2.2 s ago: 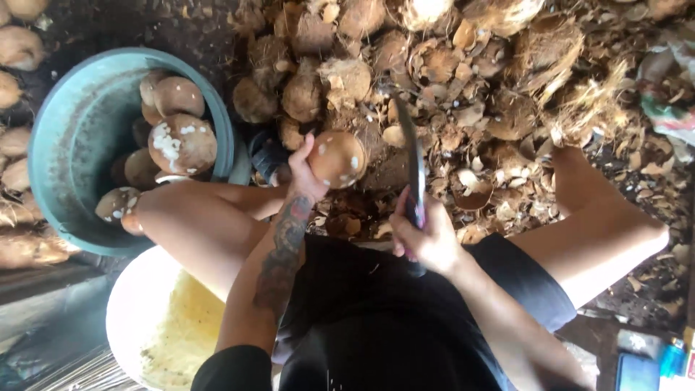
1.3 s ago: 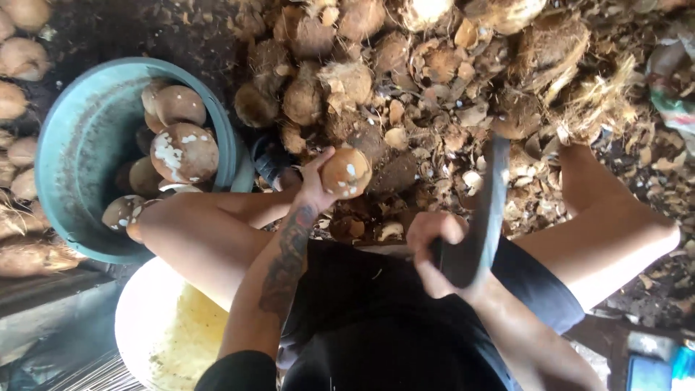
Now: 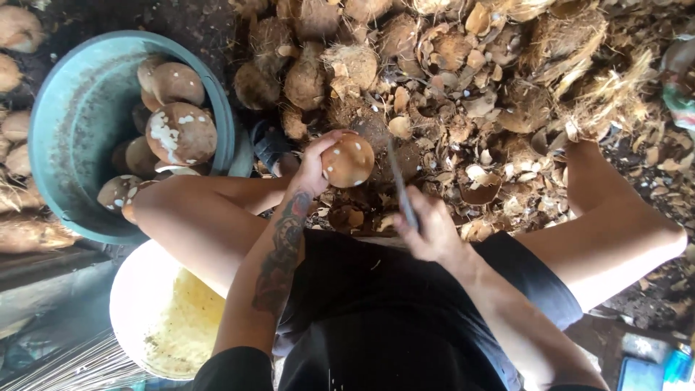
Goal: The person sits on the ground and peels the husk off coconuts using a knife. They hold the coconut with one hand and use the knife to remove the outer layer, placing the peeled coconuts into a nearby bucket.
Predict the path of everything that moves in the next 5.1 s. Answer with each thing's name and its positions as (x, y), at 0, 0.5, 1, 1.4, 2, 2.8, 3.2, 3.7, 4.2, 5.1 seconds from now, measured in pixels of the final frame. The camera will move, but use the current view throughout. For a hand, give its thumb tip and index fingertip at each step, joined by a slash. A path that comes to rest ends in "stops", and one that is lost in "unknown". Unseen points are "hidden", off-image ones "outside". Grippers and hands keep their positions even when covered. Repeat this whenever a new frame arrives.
smooth peeled coconut with white spots: (347, 160) (360, 158) (365, 163) (370, 165) (357, 155) (364, 164) (368, 162) (378, 167) (378, 104) (167, 192)
curved knife: (403, 193) (409, 172) (378, 176) (443, 176) (426, 156) (413, 162) stops
left hand: (340, 134)/(353, 132) (342, 121)/(358, 129) (354, 135)/(365, 143) (363, 138)/(371, 138) (343, 129)/(352, 132) (350, 136)/(360, 144) (358, 135)/(364, 140) (367, 134)/(377, 139) (300, 107)/(352, 84) (132, 227)/(130, 209)
right hand: (394, 218)/(399, 212) (396, 199)/(404, 201) (379, 203)/(397, 196) (394, 173)/(407, 175) (415, 185)/(431, 168) (376, 172)/(370, 148) (401, 151)/(400, 137) (406, 141)/(409, 150) (394, 92)/(371, 79) (192, 209)/(146, 192)

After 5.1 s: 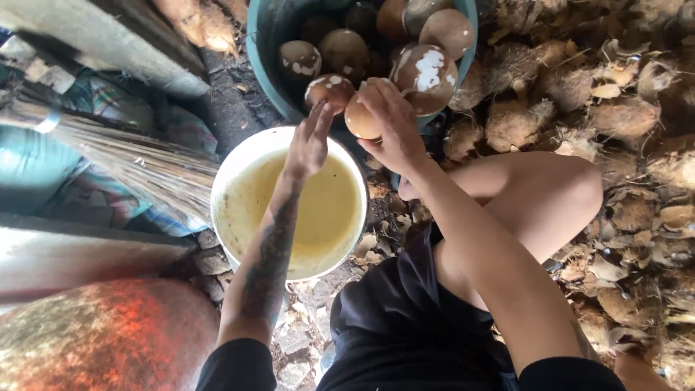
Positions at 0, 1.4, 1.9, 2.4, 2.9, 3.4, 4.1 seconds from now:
hairy brown coconut with cracked shell: (551, 151) (551, 151) (532, 140) (599, 184) (523, 258) (531, 253) (517, 233)
left hand: (324, 116)/(337, 101) (655, 70)/(630, 100) (670, 114)/(635, 111) (638, 183)/(650, 146) (577, 309)/(594, 259) (578, 312)/(621, 252) (564, 282)/(591, 220)
right hand: (359, 140)/(357, 99) (598, 156)/(597, 149) (559, 143)/(555, 146) (686, 188)/(678, 193) (625, 273)/(612, 277) (633, 282)/(625, 274) (623, 254)/(592, 243)

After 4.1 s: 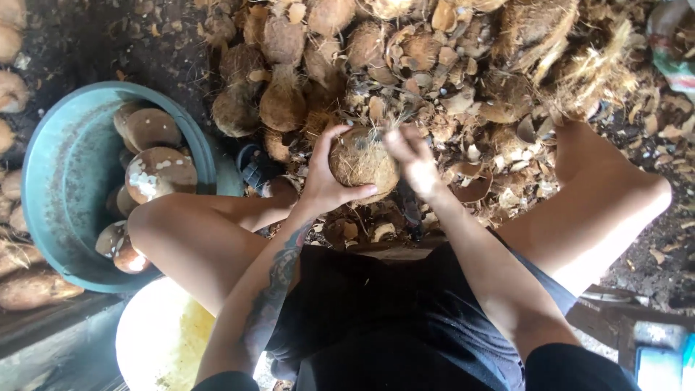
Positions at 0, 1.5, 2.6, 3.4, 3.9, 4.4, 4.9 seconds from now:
curved knife: (409, 209) (409, 209) (409, 209) (409, 209) (414, 179) (433, 172) (370, 221)
hairy brown coconut with cracked shell: (364, 164) (419, 185) (516, 122) (375, 118) (309, 153) (316, 173) (326, 174)
left hand: (374, 191)/(347, 128) (438, 194)/(432, 148) (520, 108)/(525, 76) (339, 100)/(364, 93) (262, 149)/(298, 129) (274, 152)/(309, 138) (298, 160)/(318, 152)
right hand: (388, 124)/(388, 125) (483, 131)/(476, 139) (631, 107)/(658, 102) (423, 195)/(430, 197) (407, 218)/(411, 198) (412, 228)/(413, 228) (386, 259)/(389, 265)

